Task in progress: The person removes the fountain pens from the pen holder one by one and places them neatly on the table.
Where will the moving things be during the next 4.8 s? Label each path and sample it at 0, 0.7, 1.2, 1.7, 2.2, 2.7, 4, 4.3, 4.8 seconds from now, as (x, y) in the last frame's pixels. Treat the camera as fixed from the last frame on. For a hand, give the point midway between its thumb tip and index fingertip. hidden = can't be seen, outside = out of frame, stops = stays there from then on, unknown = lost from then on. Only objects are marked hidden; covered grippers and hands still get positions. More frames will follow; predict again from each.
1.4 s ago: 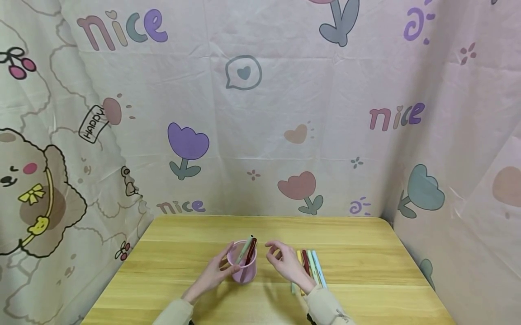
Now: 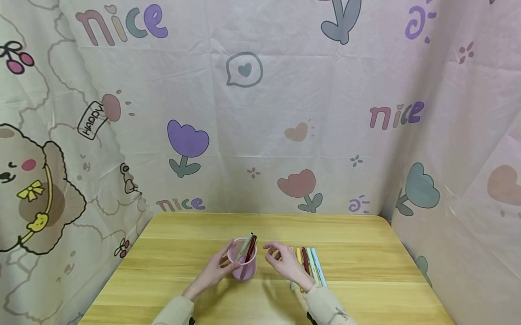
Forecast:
dark red fountain pen: (250, 249) (250, 249) (250, 249) (250, 249) (250, 248) (254, 244) (296, 240) (308, 241) (321, 248)
right hand: (259, 256) (257, 248) (248, 244) (246, 245) (245, 245) (251, 236) (288, 234) (300, 234) (311, 238)

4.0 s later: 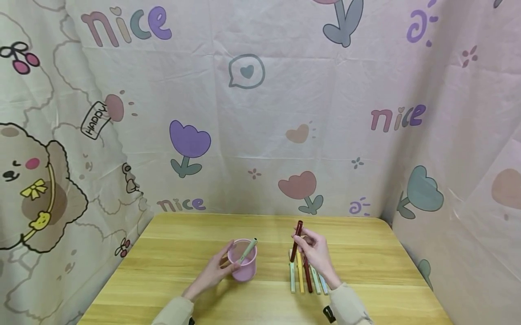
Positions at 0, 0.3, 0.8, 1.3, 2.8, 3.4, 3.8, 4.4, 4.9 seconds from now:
dark red fountain pen: (296, 241) (309, 243) (322, 250) (328, 258) (325, 271) stops
right hand: (289, 235) (300, 236) (312, 240) (319, 251) (319, 265) (319, 264) (319, 263) (308, 250) (265, 241)

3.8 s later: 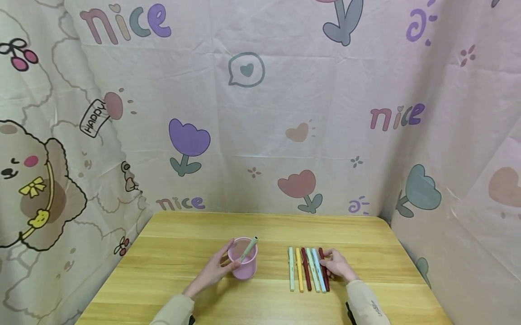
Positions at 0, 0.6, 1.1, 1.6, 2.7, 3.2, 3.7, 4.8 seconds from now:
pale green fountain pen: (247, 250) (247, 250) (247, 250) (249, 251) (253, 248) (257, 238) (265, 233) (289, 233)
right hand: (318, 262) (308, 249) (265, 239) (247, 237) (251, 242) (260, 231) (268, 226) (289, 226)

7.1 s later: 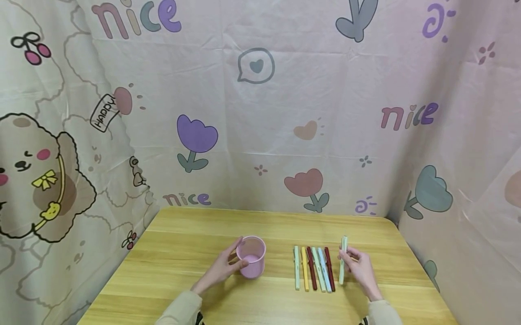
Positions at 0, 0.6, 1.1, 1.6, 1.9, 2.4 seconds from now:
pale green fountain pen: (343, 260) (342, 270) stops
right hand: (337, 252) (335, 268) stops

